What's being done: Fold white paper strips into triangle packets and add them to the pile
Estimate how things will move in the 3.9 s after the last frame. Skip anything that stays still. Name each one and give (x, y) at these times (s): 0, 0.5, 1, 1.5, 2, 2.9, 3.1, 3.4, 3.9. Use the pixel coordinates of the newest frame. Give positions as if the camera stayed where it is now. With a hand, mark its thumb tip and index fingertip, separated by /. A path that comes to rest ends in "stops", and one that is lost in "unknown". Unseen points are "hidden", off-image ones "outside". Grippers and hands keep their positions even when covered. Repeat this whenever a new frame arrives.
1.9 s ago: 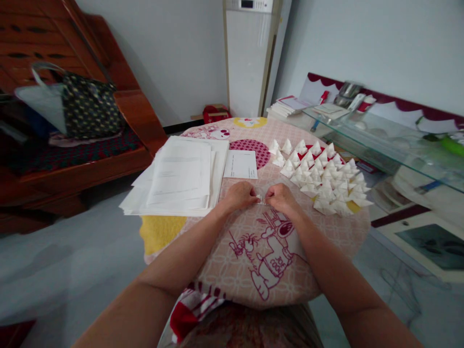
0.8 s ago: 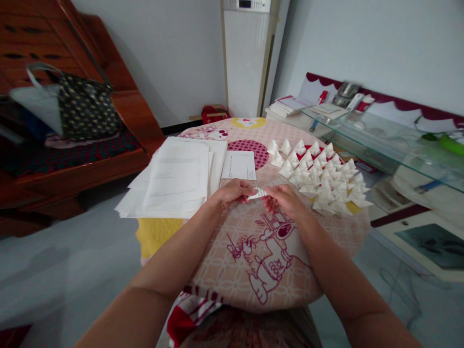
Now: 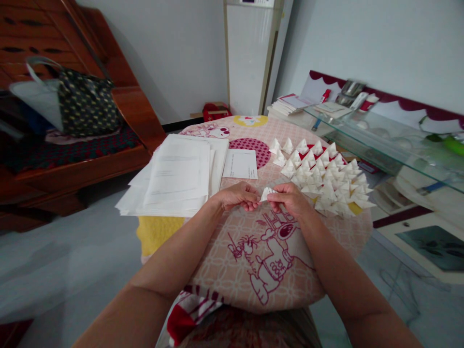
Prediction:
folded white paper triangle: (267, 194) (267, 195) (268, 189) (267, 187) (265, 185) (259, 188) (260, 188) (261, 185) (261, 194)
left hand: (263, 204)/(258, 205) (262, 204)/(258, 205) (263, 195)/(260, 196) (270, 194)/(261, 197) (268, 191)/(259, 194) (262, 175)/(258, 191) (265, 181)/(259, 190) (266, 187)/(260, 187) (262, 198)/(257, 192)
right hand: (266, 198)/(272, 204) (267, 197)/(271, 203) (267, 191)/(272, 198) (266, 190)/(270, 197) (267, 187)/(267, 196) (265, 187)/(266, 197) (262, 190)/(266, 198) (266, 188)/(264, 188) (264, 196)/(265, 189)

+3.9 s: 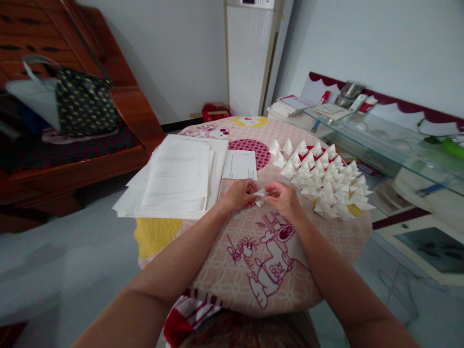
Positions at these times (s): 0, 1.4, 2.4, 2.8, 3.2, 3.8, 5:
folded white paper triangle: (260, 195) (253, 197) (249, 198) (250, 198) (251, 199) (250, 201) (254, 198)
left hand: (261, 199)/(257, 194) (251, 193)/(250, 193) (246, 194)/(245, 191) (245, 195)/(249, 195) (247, 192)/(245, 196) (244, 189)/(251, 188) (246, 194)/(251, 194)
right hand: (263, 197)/(264, 191) (258, 195)/(259, 201) (254, 197)/(246, 197) (255, 198)/(248, 198) (253, 198)/(253, 203) (253, 192)/(259, 202) (259, 196)/(255, 198)

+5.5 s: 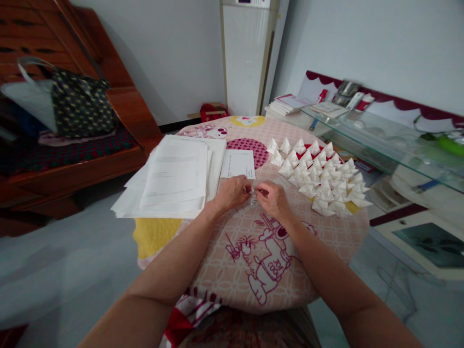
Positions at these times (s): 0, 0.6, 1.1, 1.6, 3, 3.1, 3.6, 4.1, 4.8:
folded white paper triangle: (253, 197) (255, 195) (253, 197) (254, 197) (250, 192) (252, 189) (353, 206) (359, 213) (360, 212)
left hand: (246, 193)/(248, 194) (244, 192)/(247, 194) (245, 191)/(247, 194) (244, 191)/(247, 194) (243, 172)/(244, 178) (241, 172)/(244, 178) (243, 178)/(244, 179) stops
right hand: (257, 192)/(254, 194) (265, 192)/(256, 193) (258, 191)/(258, 195) (259, 193)/(258, 198) (263, 195)/(258, 195) (265, 193)/(260, 195) (361, 216)/(354, 215) (368, 224)/(361, 223) (374, 218)/(372, 216)

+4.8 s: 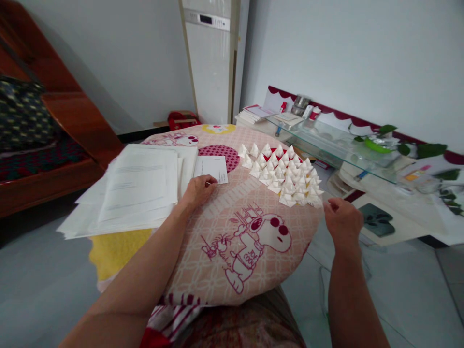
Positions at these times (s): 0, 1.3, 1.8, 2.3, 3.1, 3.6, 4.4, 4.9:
small white printed paper slip: (212, 169) (219, 173) (226, 187) (227, 192) stops
left hand: (215, 185)/(217, 184) (206, 188)/(209, 175) (216, 196)/(210, 203) unknown
right hand: (326, 204)/(325, 202) (233, 189)/(228, 192) (242, 193)/(244, 195) (240, 194)/(237, 185) (239, 196)/(236, 191) (241, 197)/(238, 193) (243, 194)/(239, 191) (243, 193)/(239, 190)

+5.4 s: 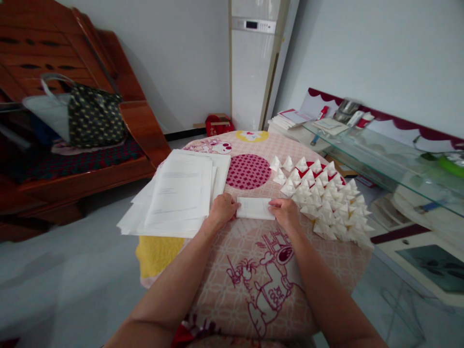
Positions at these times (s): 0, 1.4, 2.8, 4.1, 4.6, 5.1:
left hand: (237, 204)/(235, 212) (244, 200)/(247, 205) (249, 218)/(256, 210) (250, 217)/(257, 209) (239, 217)/(253, 206) (232, 216)/(251, 206)
right hand: (271, 208)/(267, 204) (270, 207)/(267, 204) (258, 216)/(255, 218) (256, 215)/(253, 215) (255, 218)/(254, 217) (267, 221)/(262, 221)

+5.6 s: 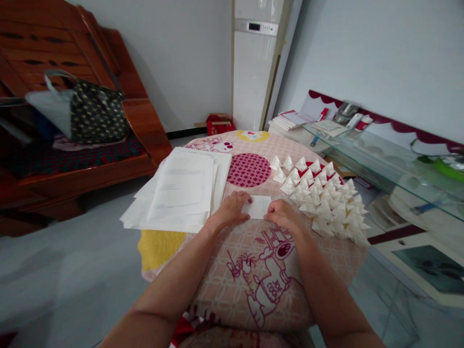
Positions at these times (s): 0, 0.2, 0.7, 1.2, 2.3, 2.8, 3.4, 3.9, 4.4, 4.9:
left hand: (246, 216)/(251, 204) (235, 213)/(251, 203) (237, 203)/(249, 200) (238, 201)/(248, 200) (245, 210)/(255, 208) (246, 203)/(244, 210) (242, 203)/(243, 198) (242, 202)/(242, 195) stops
right hand: (267, 217)/(268, 219) (275, 219)/(273, 220) (256, 217)/(254, 213) (252, 213)/(250, 215) (264, 213)/(257, 213) (263, 206)/(266, 213) (262, 206)/(261, 201) (263, 206)/(263, 204) (263, 206)/(259, 205) (263, 204)/(259, 203)

